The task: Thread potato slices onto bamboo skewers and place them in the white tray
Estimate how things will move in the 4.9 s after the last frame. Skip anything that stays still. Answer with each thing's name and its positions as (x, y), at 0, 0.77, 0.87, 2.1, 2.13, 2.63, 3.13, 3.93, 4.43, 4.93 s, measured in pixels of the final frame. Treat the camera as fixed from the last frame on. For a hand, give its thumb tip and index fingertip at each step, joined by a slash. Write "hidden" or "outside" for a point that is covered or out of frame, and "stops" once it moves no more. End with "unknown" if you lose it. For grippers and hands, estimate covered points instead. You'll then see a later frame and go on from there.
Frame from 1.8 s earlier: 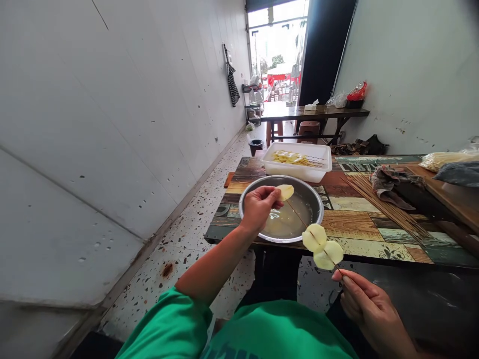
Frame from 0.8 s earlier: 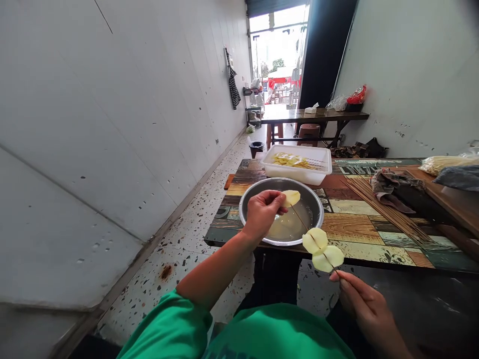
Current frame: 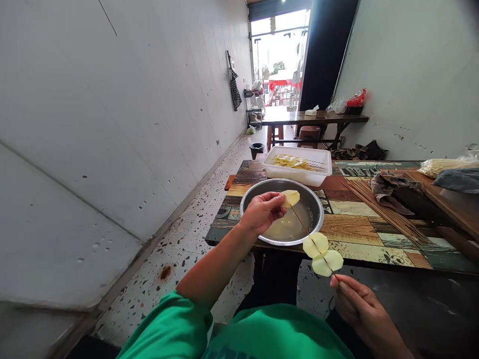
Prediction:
bamboo skewer with potato slices: (320, 253) (321, 254) (319, 257) (340, 238) (340, 237) (345, 235) (323, 245) (317, 246) stops
potato slice: (290, 198) (291, 198) (292, 198) (327, 210) (328, 210) (334, 207) (308, 220) (302, 222) (301, 221) (300, 218)
left hand: (289, 195)/(282, 197) (290, 197)/(284, 199) (291, 197)/(285, 200) (291, 206)/(294, 214) (289, 207)/(290, 212) (284, 228)/(290, 220) (289, 201)/(284, 199) (289, 198)/(287, 200) stops
right hand: (339, 282)/(329, 286) (345, 289)/(335, 298) (343, 292)/(332, 302) unknown

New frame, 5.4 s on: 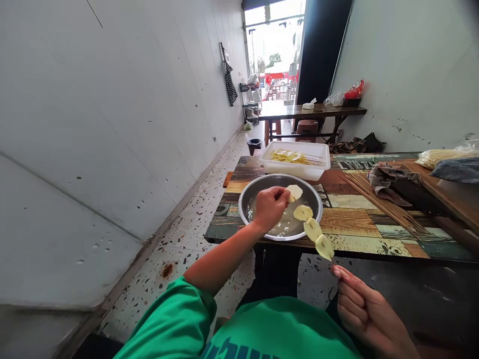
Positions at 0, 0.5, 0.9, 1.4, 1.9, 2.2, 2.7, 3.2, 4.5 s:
potato slice: (303, 212) (307, 217) (308, 220) (303, 217) (301, 217) (302, 215) (300, 211) (293, 211) (306, 222)
left hand: (289, 193)/(291, 195) (291, 192)/(290, 194) (291, 193)/(290, 194) (292, 192)/(290, 194) (291, 192)/(292, 196) (294, 194)/(294, 198) (295, 201)/(291, 208) (285, 193)/(284, 202) (288, 192)/(285, 199)
right hand: (342, 273)/(333, 277) (340, 279)/(333, 275) (343, 270)/(336, 275) (339, 270)/(331, 278) (334, 276)/(327, 286) (336, 273)/(328, 283) (330, 265)/(324, 266) (329, 262)/(320, 261) (341, 274)/(334, 267)

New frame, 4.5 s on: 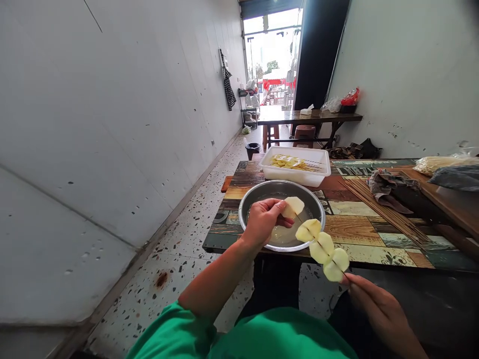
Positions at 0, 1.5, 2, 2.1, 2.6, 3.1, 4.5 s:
bamboo skewer with potato slices: (327, 254) (341, 265) (329, 259) (330, 258) (330, 259) (323, 256) (324, 257)
potato slice: (308, 230) (319, 240) (308, 234) (310, 233) (310, 233) (306, 231) (307, 234)
potato slice: (293, 207) (284, 199) (286, 201) (285, 201) (288, 201) (287, 203) (289, 211)
left hand: (293, 202)/(289, 208) (287, 197)/(281, 198) (289, 202)/(283, 202) (288, 202)/(283, 203) (289, 203)/(286, 203) (289, 205)/(287, 205) (289, 207)/(285, 209)
right hand: (347, 288)/(339, 279) (373, 308)/(362, 297) (358, 300)/(346, 294) (358, 299)/(347, 293) (359, 299)/(349, 299) (348, 294)/(339, 296) (347, 287)/(333, 283)

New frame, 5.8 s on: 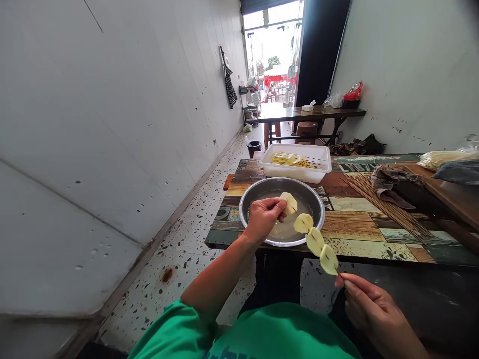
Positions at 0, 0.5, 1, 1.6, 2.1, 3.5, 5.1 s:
bamboo skewer with potato slices: (320, 248) (325, 248) (329, 254) (322, 247) (322, 246) (317, 226) (293, 160)
potato slice: (304, 223) (311, 230) (310, 227) (303, 221) (303, 222) (306, 203) hidden
potato slice: (289, 203) (293, 205) (298, 209) (293, 211) (296, 212) (298, 191) hidden
left hand: (289, 202)/(291, 205) (296, 202)/(294, 205) (297, 208)/(299, 210) (302, 210)/(297, 214) (303, 209)/(302, 216) (312, 209)/(312, 214) (275, 226)/(271, 225)
right hand: (342, 282)/(332, 283) (352, 288)/(338, 295) (356, 298)/(343, 294) (345, 283)/(333, 280) (343, 282)/(331, 273) (330, 260)/(318, 258) unknown

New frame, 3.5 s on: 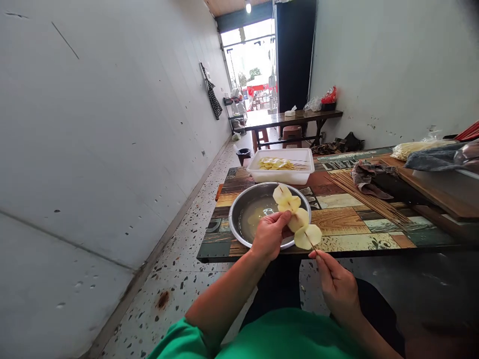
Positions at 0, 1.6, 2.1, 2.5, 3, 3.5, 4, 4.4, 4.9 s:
bamboo skewer with potato slices: (302, 225) (277, 164) stops
bamboo skewer: hidden hidden hidden (380, 172) (297, 234) (291, 230) stops
left hand: (294, 210)/(297, 215) (265, 231)/(262, 230) (251, 217)/(253, 213) (263, 223)/(266, 212) (277, 202)/(273, 200) (277, 202)/(273, 204) stops

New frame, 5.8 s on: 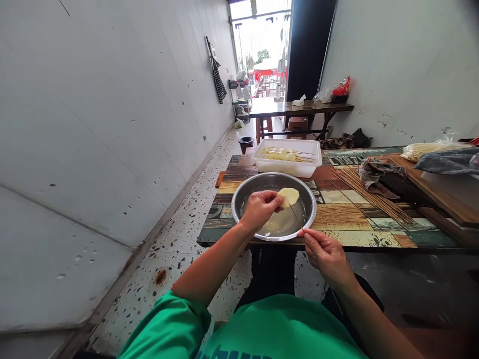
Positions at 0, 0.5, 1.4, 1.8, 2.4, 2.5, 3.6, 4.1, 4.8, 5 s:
bamboo skewer: (298, 220) (300, 222) (314, 208) (308, 213) (295, 228) stops
potato slice: (288, 197) (295, 204) (313, 203) (307, 212) (293, 224) (291, 225) (294, 225) (293, 222) (294, 225) (295, 225)
left hand: (288, 197)/(285, 199) (291, 204)/(290, 213) (266, 198)/(266, 192) (265, 209)/(266, 208) (273, 189)/(269, 190) (273, 190)/(269, 191) (273, 187)/(272, 189) (275, 190)/(272, 193) (274, 186)/(271, 189) (275, 188)/(273, 189)
right hand: (303, 233)/(296, 235) (302, 232)/(297, 235) (321, 232)/(316, 234) (317, 240)/(311, 242) (306, 251)/(300, 253) (306, 251)/(299, 253) (308, 254)/(301, 258) (305, 252)/(298, 250) (310, 254)/(301, 249) (310, 254)/(301, 249)

